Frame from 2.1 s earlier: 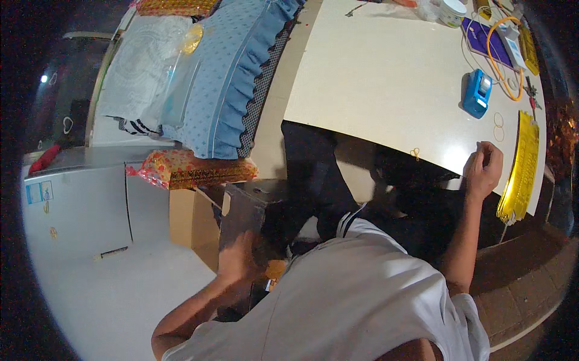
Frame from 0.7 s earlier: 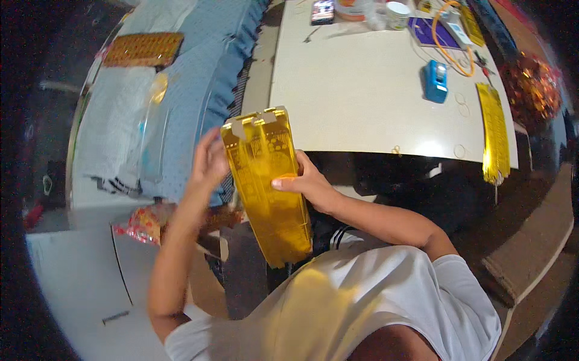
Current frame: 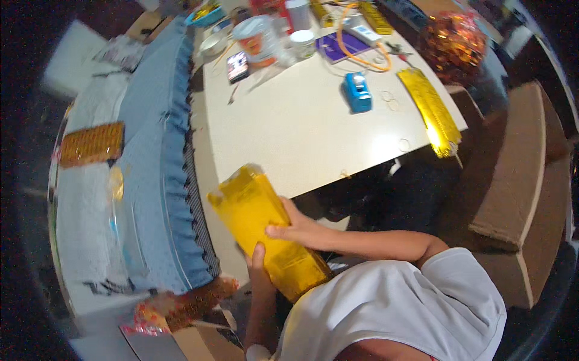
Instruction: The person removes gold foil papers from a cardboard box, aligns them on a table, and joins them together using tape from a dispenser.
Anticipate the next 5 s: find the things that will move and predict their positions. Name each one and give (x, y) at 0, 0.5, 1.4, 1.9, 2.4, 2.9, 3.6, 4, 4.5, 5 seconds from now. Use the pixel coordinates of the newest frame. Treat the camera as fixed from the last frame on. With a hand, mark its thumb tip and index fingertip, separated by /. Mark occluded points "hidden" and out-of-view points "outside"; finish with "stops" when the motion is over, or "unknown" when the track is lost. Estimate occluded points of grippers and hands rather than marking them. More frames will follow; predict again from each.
stack of flat gold foil papers: (268, 233) (261, 228) (293, 220) (330, 221) (328, 208) hidden hidden hidden hidden hidden
twisted yellow rubber band: (344, 173) (344, 173) (344, 173) (344, 173) (344, 173) (344, 173) (344, 173) (344, 173) (337, 176) (330, 179)
left hand: (257, 247)/(260, 228) (244, 248)/(257, 228) (288, 233)/(285, 213) (314, 233)/(324, 228) (294, 183)/(291, 184) (298, 186)/(293, 190) (296, 175)/(292, 181) (297, 176)/(293, 181) (299, 176)/(295, 181) (310, 174)/(308, 173)
right hand: (266, 231)/(268, 199) (280, 263)/(280, 217) (327, 241)/(328, 202) (349, 226)/(334, 206) (353, 211)/(353, 205) (334, 168)/(337, 163) (371, 175)/(371, 173) (401, 146)/(407, 145) (344, 177)/(346, 170) (336, 178)/(338, 174)

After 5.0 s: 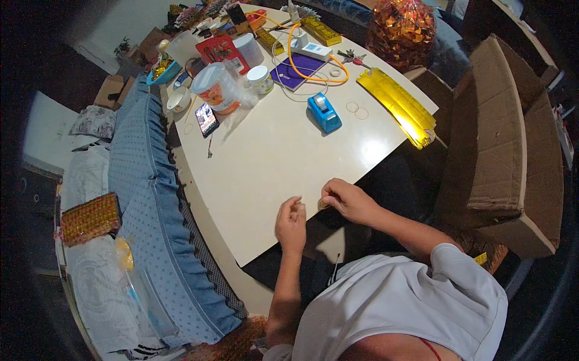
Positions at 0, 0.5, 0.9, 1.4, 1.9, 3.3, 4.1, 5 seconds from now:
twisted yellow rubber band: (321, 204) (322, 201) (322, 197) (323, 194) (322, 199) (302, 198) (313, 196) (309, 202)
left hand: (302, 204)/(300, 203) (321, 203)/(321, 201) (318, 201)/(316, 199) (314, 199)/(314, 198) (305, 198)/(304, 196) (299, 203)/(299, 202) (307, 195)/(305, 193) (303, 197)/(304, 196)
right hand: (326, 201)/(328, 196) (324, 196)/(327, 194) (324, 192)/(324, 194) (327, 185)/(326, 189) (327, 188)/(325, 188) (355, 101)/(357, 100) (310, 185)/(311, 182) (309, 193)/(309, 190)

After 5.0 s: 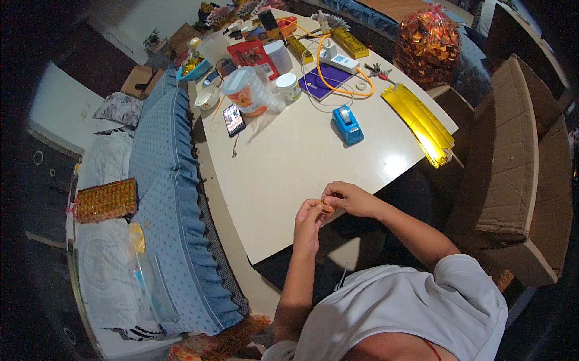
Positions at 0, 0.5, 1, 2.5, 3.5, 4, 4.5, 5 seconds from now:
blue tape dispenser: (347, 125) (347, 125) (347, 125) (343, 126) (309, 136) stops
twisted yellow rubber band: (326, 209) (319, 201) (252, 173) hidden hidden hidden hidden hidden
left hand: (320, 204)/(322, 203) (312, 201)/(314, 201) (244, 174)/(248, 176) (345, 140)/(328, 108) (340, 183)/(336, 159) (342, 183)/(338, 164) (343, 182)/(340, 167) (341, 182)/(343, 170)
right hand: (326, 200)/(327, 198) (325, 192)/(328, 190) (341, 183)/(343, 180) (332, 184)/(336, 180) (536, 250)/(528, 234) (520, 199)/(516, 209) (514, 216)/(501, 220) (517, 214)/(502, 216)

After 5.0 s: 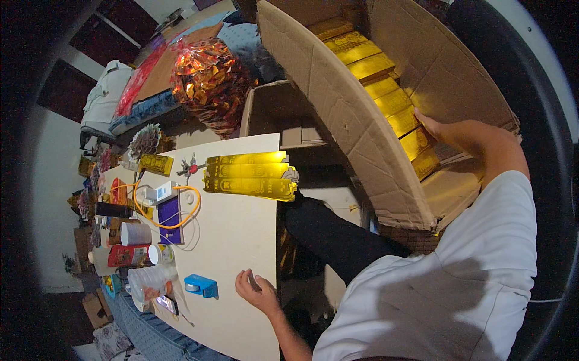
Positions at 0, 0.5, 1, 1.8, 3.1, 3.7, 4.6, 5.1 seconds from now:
printed gold foil paper bar: hidden hidden hidden hidden (167, 200) (237, 324) (233, 336) (235, 336)
printed gold foil paper bar: hidden hidden hidden hidden (261, 224) hidden hidden (253, 322)
printed gold foil paper bar: hidden hidden hidden hidden (322, 219) (252, 309) (246, 323) (256, 300)
left hand: (256, 278)/(247, 271) (256, 278)/(248, 271) (257, 277)/(248, 271) (259, 274)/(251, 268) (238, 311)/(231, 300) (258, 342)/(246, 340) (265, 340)/(253, 338) (268, 335)/(251, 336)
right hand: (412, 106)/(402, 120) (413, 104)/(403, 121) (413, 99)/(402, 117) (411, 89)/(400, 100) unknown

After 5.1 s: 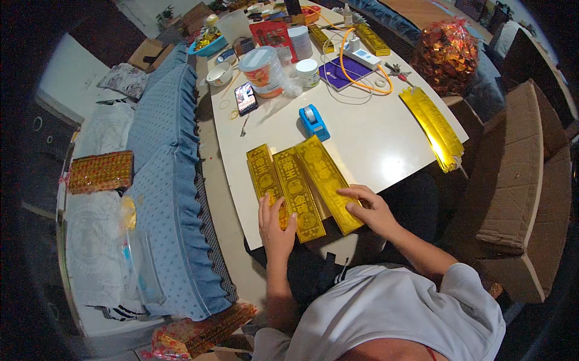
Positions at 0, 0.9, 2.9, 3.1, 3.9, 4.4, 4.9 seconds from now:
blue tape dispenser: (314, 123) (312, 120) (336, 108) stops
printed gold foil paper bar: (266, 183) (261, 183) (281, 177) (285, 184) stops
printed gold foil paper bar: (298, 194) (289, 187) (307, 174) stops
printed gold foil paper bar: (329, 185) (317, 185) (332, 164) stops
left hand: (293, 215)/(281, 200) (307, 232)/(284, 203) (316, 223)/(307, 203) (312, 223)/(300, 202) (247, 198)/(249, 194) (236, 201)/(234, 195) (241, 203)/(242, 198)
right hand: (348, 208)/(341, 190) (312, 136)/(326, 108) (344, 214)/(337, 180) (345, 218)/(342, 179) (522, 204)/(521, 208) (496, 236)/(488, 246) (488, 245)/(478, 252)

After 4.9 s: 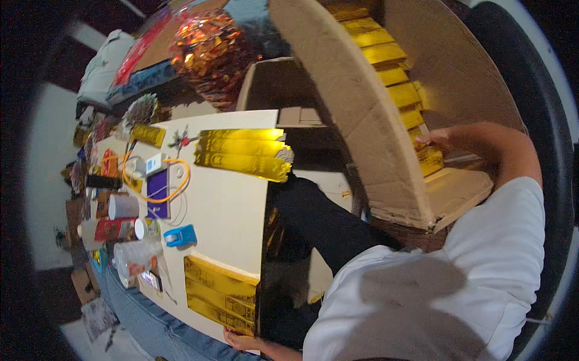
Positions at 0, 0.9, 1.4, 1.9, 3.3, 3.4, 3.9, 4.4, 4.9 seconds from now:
printed gold foil paper bar: (220, 311) (220, 311) (220, 311) (220, 311) (220, 311) (220, 311) (220, 311) (220, 311) (228, 336)
printed gold foil paper bar: hidden hidden hidden hidden hidden hidden (234, 247) (235, 250) (234, 288)
left hand: (224, 333)/(222, 327) (229, 325)/(231, 318) (230, 321)/(232, 316) (230, 322)/(232, 316) (229, 322)/(229, 315) (229, 319)/(229, 313) (230, 320)/(229, 314) (233, 317)/(224, 314) (248, 335)/(233, 334)
right hand: (415, 141)/(413, 153) (433, 122)/(435, 128) (430, 121)/(433, 127) (434, 113)/(438, 119) unknown

